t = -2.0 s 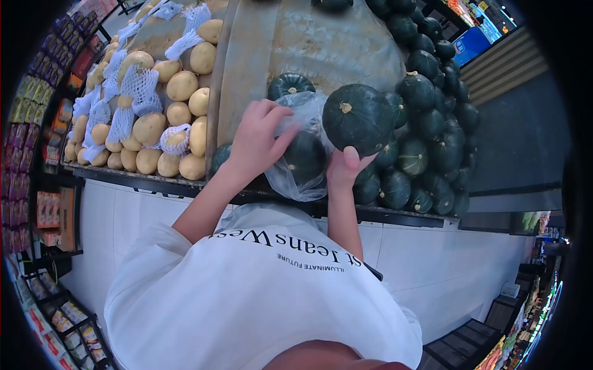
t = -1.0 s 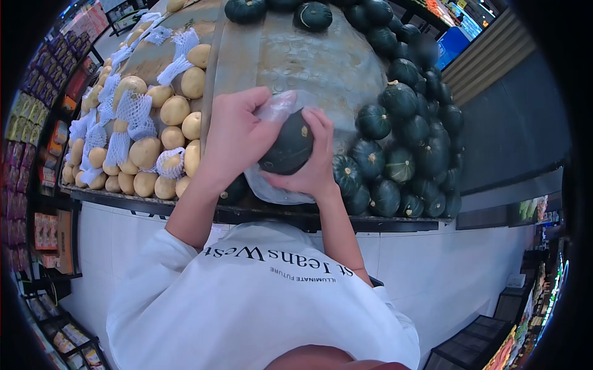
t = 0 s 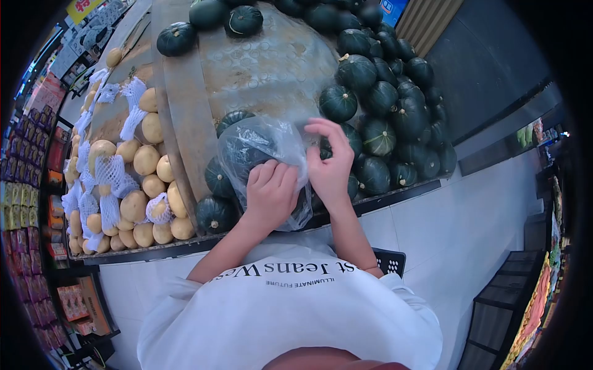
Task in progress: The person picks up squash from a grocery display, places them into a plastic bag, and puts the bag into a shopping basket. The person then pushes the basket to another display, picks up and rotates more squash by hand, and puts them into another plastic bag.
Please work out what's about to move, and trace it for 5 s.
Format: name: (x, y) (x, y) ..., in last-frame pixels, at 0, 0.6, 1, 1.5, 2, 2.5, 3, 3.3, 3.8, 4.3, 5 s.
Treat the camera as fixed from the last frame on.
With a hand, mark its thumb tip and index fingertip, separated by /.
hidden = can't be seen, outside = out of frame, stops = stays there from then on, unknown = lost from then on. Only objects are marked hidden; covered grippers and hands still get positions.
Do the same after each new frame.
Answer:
clear plastic bag: (264, 166) (263, 167) (264, 167) (270, 166) (272, 167) (243, 163) (255, 175) (276, 177) (264, 190) stops
dark green squash: (321, 169) (321, 169) (321, 169) (321, 169) (321, 169) (321, 169) (321, 169) (321, 169) (321, 169) (325, 170) (338, 150)
left hand: (297, 181)/(295, 170) (295, 184)/(297, 172) (294, 187)/(296, 171) (298, 189)/(295, 176) (292, 192)/(287, 189) (201, 186)/(195, 188) (229, 163)/(226, 156) (244, 138)/(236, 128) (315, 183)/(294, 184) (316, 190)/(319, 152) (338, 177)/(326, 114)
right hand: (317, 146)/(312, 127) outside outside/(152, 361) (321, 183)/(321, 169) (317, 201)/(306, 206) (211, 197)/(217, 196) (237, 202)/(251, 208) (346, 178)/(343, 190) (331, 177)/(351, 156) (312, 194)/(341, 154) (319, 177)/(366, 137)

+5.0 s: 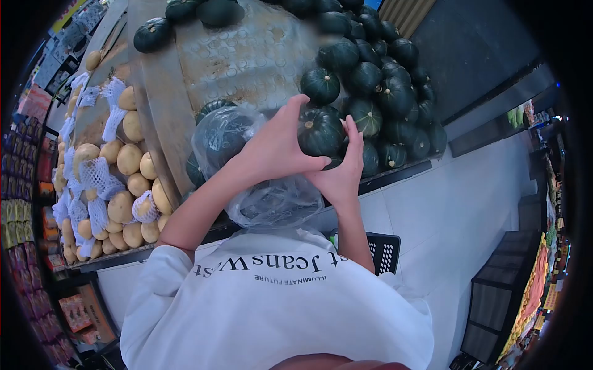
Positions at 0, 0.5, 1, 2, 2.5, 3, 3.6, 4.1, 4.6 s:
dark green squash: (321, 132) (226, 114) (217, 107) (223, 101) (257, 87) (272, 85) (278, 83) (288, 93) (285, 81)
left hand: (321, 160)/(306, 96) (244, 143)/(182, 90) (238, 129)/(182, 85) (246, 125)/(192, 85) (249, 132)/(202, 57) (241, 91)/(210, 33) (266, 97)/(264, 47) (255, 82)/(237, 47) (239, 91)/(222, 49)
right hand: (303, 161)/(349, 117) (216, 149)/(268, 83) (250, 130)/(287, 67) (226, 129)/(265, 65) (231, 121)/(290, 63) (235, 116)/(308, 63) (320, 76)/(266, 73) (320, 86)/(278, 80) (326, 76)/(265, 75)

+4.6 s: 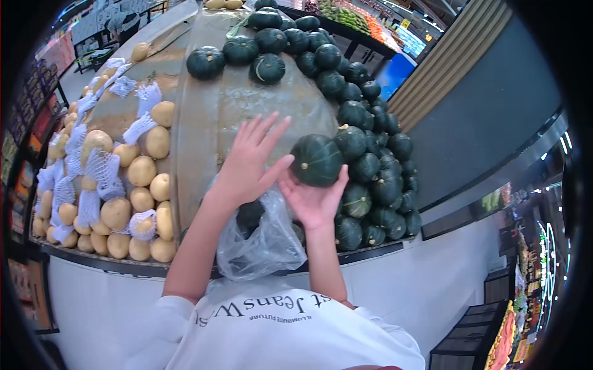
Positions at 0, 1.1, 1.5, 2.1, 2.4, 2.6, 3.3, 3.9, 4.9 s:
clear plastic bag: (258, 231) (258, 231) (258, 231) (258, 231) (258, 231) (258, 231) (258, 231) (235, 219) (232, 219)
dark green squash: (316, 160) (300, 164) (293, 163) (277, 150) (280, 152) (281, 160) (270, 167) (230, 241) (197, 223)
left hand: (287, 160)/(285, 119) (290, 188)/(279, 124) (290, 185)/(292, 135) (284, 173)/(267, 119) (286, 174)/(268, 119) (287, 184)/(270, 123) (235, 136)/(259, 138) (203, 228)/(182, 197) (170, 201)/(181, 187)
right hand: (349, 166)/(302, 151) (270, 186)/(321, 143) (269, 186)/(314, 141) (312, 161)/(319, 140) (299, 166)/(315, 139) (284, 186)/(301, 138) (242, 190)/(303, 119) (241, 257)/(223, 221) (210, 236)/(189, 197)

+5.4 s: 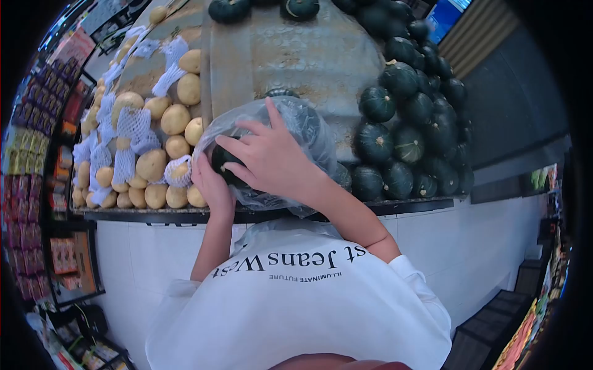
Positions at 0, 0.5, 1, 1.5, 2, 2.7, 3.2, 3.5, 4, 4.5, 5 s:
clear plastic bag: (271, 155) (279, 153) (270, 151) (267, 148) (264, 133) (268, 164) stops
dark green squash: hidden (322, 179) (322, 179) (323, 192) (325, 223) (285, 198) (279, 193) stops
dark green squash: (295, 125) (295, 125) (295, 125) (295, 125) (311, 134) hidden hidden hidden hidden hidden hidden
dark green squash: (234, 159) (253, 158) (241, 150) (240, 154) (267, 181) (248, 173) hidden hidden hidden hidden hidden
left hand: (199, 153)/(211, 139) (215, 154)/(203, 135) (208, 147)/(196, 138) (195, 132)/(196, 125) (167, 28)/(161, 25) (245, 77)/(261, 76) (297, 116)/(286, 105) (301, 121)/(289, 101) (299, 121)/(284, 105) (299, 119)/(273, 103) (299, 120)/(271, 95)
right hand: (237, 168)/(224, 134) (341, 118)/(371, 85) (290, 190)/(317, 149) (271, 170)/(280, 163) (270, 112)/(272, 107) (256, 130)/(256, 121) (257, 131)/(253, 118) (259, 132)/(253, 112) (258, 135)/(251, 115) (258, 136)/(253, 121) (259, 137)/(253, 125)

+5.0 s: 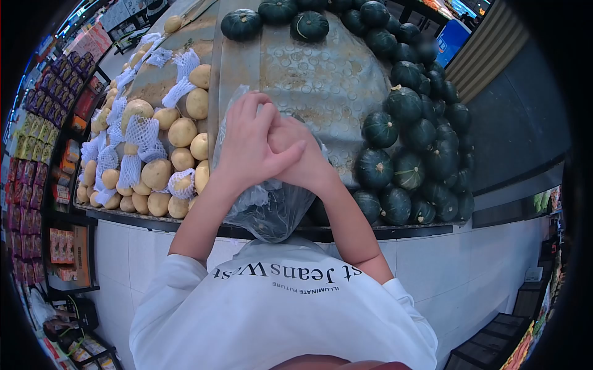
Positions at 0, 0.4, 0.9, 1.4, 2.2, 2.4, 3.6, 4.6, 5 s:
left hand: (298, 146)/(273, 121) (297, 144)/(274, 122) (298, 145)/(271, 129) (294, 144)/(273, 125) (295, 146)/(273, 124) (297, 145)/(274, 122) (295, 144)/(277, 122) (289, 143)/(264, 121) (226, 129)/(225, 114)
right hand: (259, 160)/(255, 147) (260, 158)/(256, 145) (259, 157)/(258, 145) (259, 158)/(259, 147) (260, 157)/(260, 147) (259, 159)/(260, 149) (259, 157)/(257, 147) (261, 139)/(266, 133) (344, 138)/(344, 139)

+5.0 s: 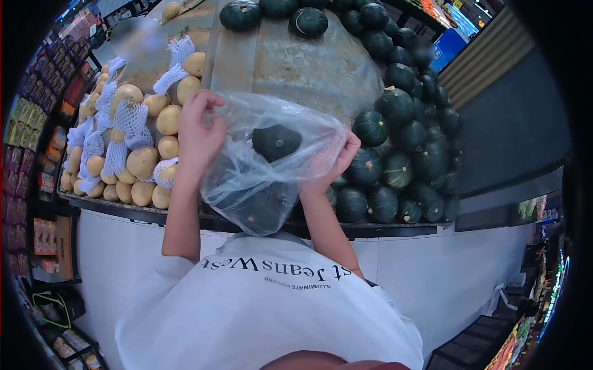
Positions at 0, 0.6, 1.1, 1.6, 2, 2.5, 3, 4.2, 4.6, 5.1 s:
clear plastic bag: (266, 162) (283, 166) (295, 164) (296, 174) stops
dark green squash: (227, 190) (240, 186) hidden hidden hidden hidden hidden hidden hidden hidden
dark green squash with a yellow patch: (395, 105) (395, 105) (395, 105) (398, 106) (395, 103) (397, 103) (407, 99) (433, 163) (428, 163) (439, 170)
left hand: (218, 117)/(218, 101) (350, 133)/(357, 117) (356, 138)/(360, 124) (361, 123)/(362, 102) (365, 122)/(367, 93) (386, 127)/(390, 97) (413, 122)/(406, 65) (420, 168)/(457, 111) (418, 171)/(457, 117) (416, 175)/(458, 115)
right hand: (337, 132)/(337, 134) (360, 140)/(359, 140) (394, 158)/(385, 160) (390, 117)/(419, 101) (378, 110)/(414, 95) (380, 107)/(413, 95) (391, 106)/(427, 95) (450, 189)/(446, 144) (456, 187)/(442, 142) (438, 184)/(463, 166)

